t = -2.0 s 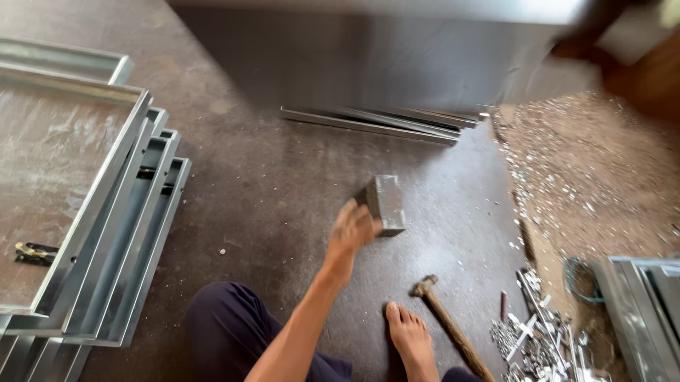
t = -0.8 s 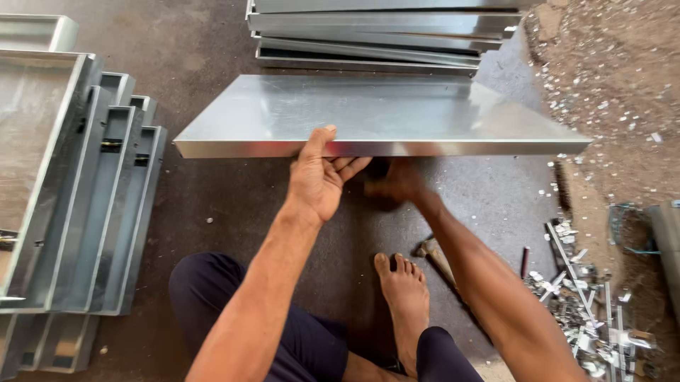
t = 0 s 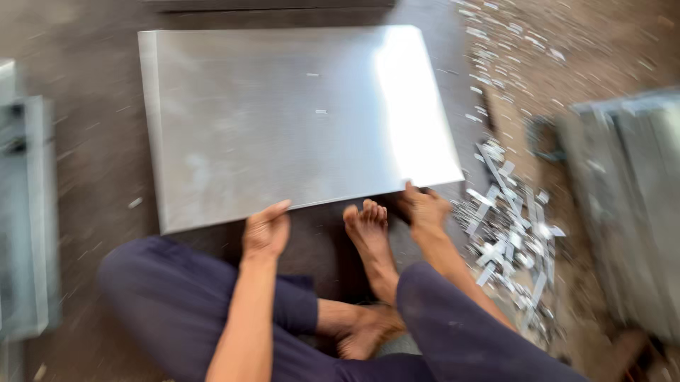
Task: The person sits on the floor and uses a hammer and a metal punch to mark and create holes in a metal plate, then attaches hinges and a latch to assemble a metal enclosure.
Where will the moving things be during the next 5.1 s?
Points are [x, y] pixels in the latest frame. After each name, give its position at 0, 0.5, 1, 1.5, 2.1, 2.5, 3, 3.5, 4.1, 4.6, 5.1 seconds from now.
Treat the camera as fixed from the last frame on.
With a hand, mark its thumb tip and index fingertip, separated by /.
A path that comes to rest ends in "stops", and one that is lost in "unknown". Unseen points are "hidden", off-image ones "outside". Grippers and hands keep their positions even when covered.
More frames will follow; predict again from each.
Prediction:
wooden-handled hammer: [419, 221] [419, 221] [419, 221] [444, 242] [461, 244] [466, 265] [467, 283] stops
left hand: [284, 206]/[273, 191] [356, 279]/[349, 275] [415, 210]/[414, 199] [437, 200]/[437, 189] [428, 211]/[429, 205] [452, 210]/[452, 204] [496, 210]/[492, 205] [479, 220]/[476, 222] [415, 170]/[416, 158] [319, 186]/[312, 165] [327, 198]/[330, 190]
right hand: [408, 183]/[414, 187] [506, 203]/[510, 195] [472, 207]/[472, 203] [463, 264]/[469, 248] [470, 273]/[461, 273] [481, 292]/[485, 284] [510, 207]/[518, 206] [511, 204]/[519, 202] [532, 188]/[533, 171] [533, 188]/[520, 172] [530, 141]/[526, 141]

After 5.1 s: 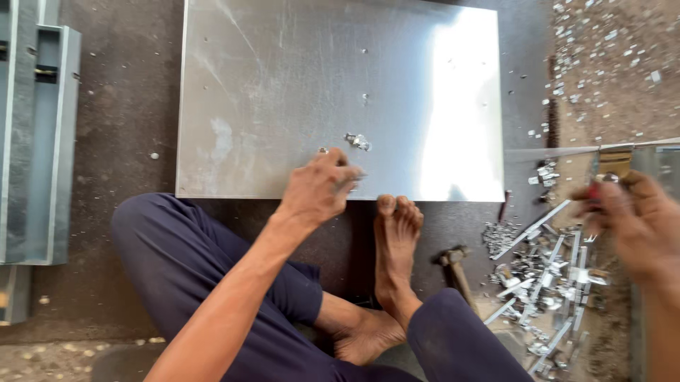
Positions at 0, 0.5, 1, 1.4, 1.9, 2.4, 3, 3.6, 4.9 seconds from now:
sliding latch rod with hasp: [614, 154] [470, 176] [454, 181] [375, 223] [396, 187] [365, 142] [349, 167] stops
small shiny metal bracket: [357, 141] [357, 141] [357, 141] [372, 130] [413, 154] [396, 127] [348, 139] [355, 140] [350, 109]
small shiny metal bracket: [351, 183] [392, 167] [394, 182] [366, 239] [384, 195] [346, 149] [345, 179] stops
small metal latch staple: [323, 153] [323, 153] [323, 153] [323, 153] [323, 153] [348, 160] [377, 169] [377, 171] [376, 178]
short dark red pencil: [504, 205] [504, 205] [504, 205] [504, 205] [504, 205] [504, 205] [504, 205] [504, 205] [545, 186]
left hand: [354, 184]/[359, 176] [385, 175]/[385, 165] [397, 182]/[394, 172] [365, 135]/[377, 131] [335, 157]/[355, 132] [359, 178]/[359, 163] [337, 187]/[341, 169] [354, 134]/[338, 117] [347, 179]/[349, 100]
right hand: [603, 184]/[597, 182] [460, 203]/[452, 199] [451, 208]/[439, 207] [402, 224]/[394, 233] [430, 201]/[410, 198] [382, 171]/[368, 158] [371, 185]/[369, 164] [371, 187]/[364, 161] [527, 181]/[533, 175]

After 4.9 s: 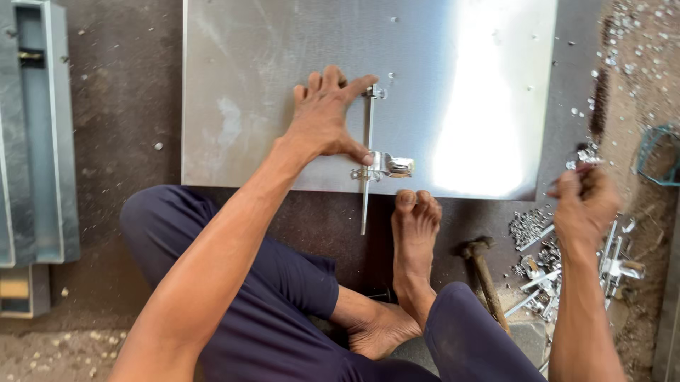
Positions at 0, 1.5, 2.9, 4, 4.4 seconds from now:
small shiny metal bracket: [365, 174] [349, 172] [350, 176] [353, 171] [325, 266]
short dark red pencil: [579, 180] [377, 178] [376, 101] [431, 166] [422, 174]
left hand: [368, 171]/[373, 82] [370, 163]/[374, 79] [367, 165]/[362, 74] [373, 149]/[350, 118] [370, 158]/[367, 144]
right hand: [560, 175]/[567, 168] [374, 173]/[374, 161] [372, 95]/[370, 86] [431, 155]/[420, 161] [419, 171]/[422, 161]

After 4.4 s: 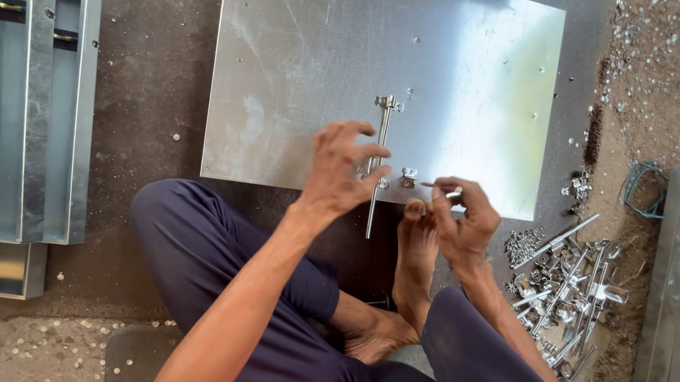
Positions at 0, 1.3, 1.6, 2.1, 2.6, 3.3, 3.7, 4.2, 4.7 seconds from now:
large shiny metal plate: [385, 98] [385, 98] [385, 98] [385, 98] [406, 105] [400, 130] stops
wooden-handled hammer: [472, 280] [472, 280] [472, 280] [472, 280] [472, 280] [472, 280] [476, 307] [466, 271] [484, 272]
round-headed metal punch: [376, 302] [376, 302] [376, 302] hidden hidden hidden hidden [375, 204] [390, 200]
sliding latch rod with hasp: [377, 168] [381, 172] [363, 230] [375, 293] stops
small shiny metal bracket: [389, 103] [389, 94] [396, 226] [399, 234] hidden hidden hidden hidden hidden
small metal latch staple: [408, 177] [408, 177] [423, 198] hidden hidden [476, 228] stops
short dark red pencil: [440, 187] [452, 222] [448, 225] [442, 230] [435, 235] stops
left hand: [385, 169]/[383, 155] [386, 141]/[388, 96] [356, 252]/[389, 223] [327, 209]/[321, 216] [325, 198]/[329, 198] [356, 267]/[345, 252] [349, 303]/[356, 290] [382, 203]/[386, 194] [386, 199]/[387, 191]
right hand: [433, 184]/[437, 175] [446, 227]/[457, 220] [423, 207]/[429, 198] [503, 225]/[492, 222] [518, 220]/[508, 223] [483, 242]/[493, 237] [383, 239]/[375, 217] [390, 243]/[391, 223] [496, 314]/[493, 283]

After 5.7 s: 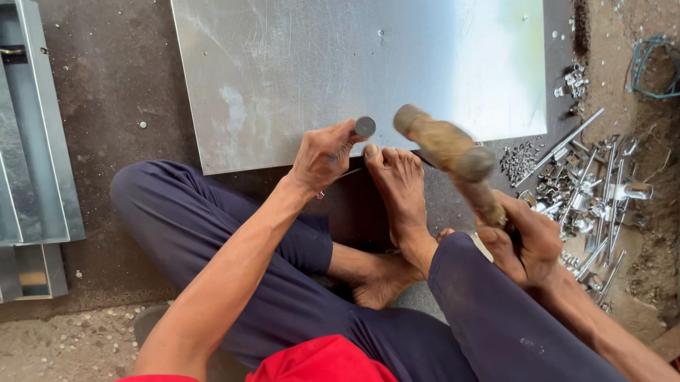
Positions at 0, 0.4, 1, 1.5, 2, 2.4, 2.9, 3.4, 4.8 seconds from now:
wooden-handled hammer: [475, 189] [433, 174] [498, 184] [467, 173] [556, 147] [550, 161] [489, 174] [543, 179] [414, 136]
round-headed metal punch: [361, 131] [337, 105] [383, 117] [367, 84] [402, 97] [408, 98] [406, 111] [407, 102] [348, 55]
left hand: [358, 136]/[356, 132] [355, 117]/[357, 110] [374, 129]/[380, 119] [379, 94]/[380, 87] [403, 109]/[402, 98] [402, 108]/[406, 97] [401, 123]/[405, 110] [404, 116]/[408, 106] [355, 64]/[355, 56]
right hand: [479, 228]/[477, 196] [457, 215]/[453, 200] [499, 216]/[493, 202] [477, 218]/[474, 203] [540, 213]/[529, 200] [521, 207]/[511, 189] [496, 228]/[493, 213] [534, 222]/[529, 209] [430, 176]/[434, 167]

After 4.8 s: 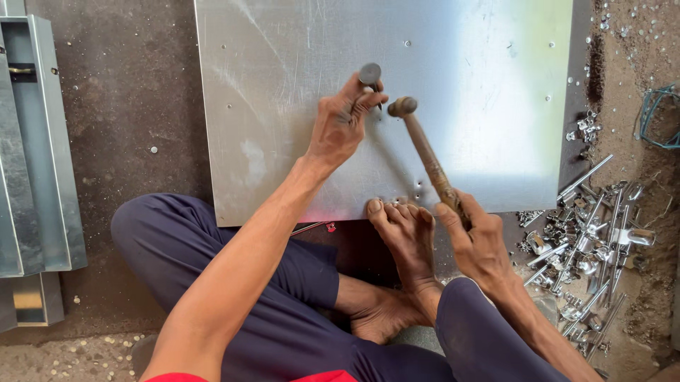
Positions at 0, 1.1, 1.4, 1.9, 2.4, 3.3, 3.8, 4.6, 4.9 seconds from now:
wooden-handled hammer: [430, 164] [490, 148] [546, 133] [540, 175] [469, 165] [494, 250] stops
round-headed metal punch: [373, 85] [401, 83] [406, 91] [414, 96] [403, 104] [378, 262] stops
sliding latch rod with hasp: [317, 225] [317, 225] [317, 225] [317, 225] [317, 225] [352, 203] [355, 214] [343, 205] [343, 205]
small shiny metal bracket: hidden hidden hidden hidden hidden [332, 203] [339, 220] [286, 189] [397, 189]
left hand: [378, 93]/[378, 84] [402, 97]/[398, 91] [405, 101]/[405, 90] [405, 108]/[401, 100] [390, 112]/[393, 105] [349, 207]/[335, 169] [335, 242]/[342, 213] [283, 199]/[277, 186] [392, 206]/[395, 195]
right hand: [445, 208]/[448, 195] [486, 210]/[488, 231] [526, 211]/[515, 228] [508, 220]/[500, 233] [475, 209]/[474, 223] [502, 206]/[509, 175] [550, 190]/[561, 182] [531, 193]/[531, 188] [532, 186]/[532, 181]

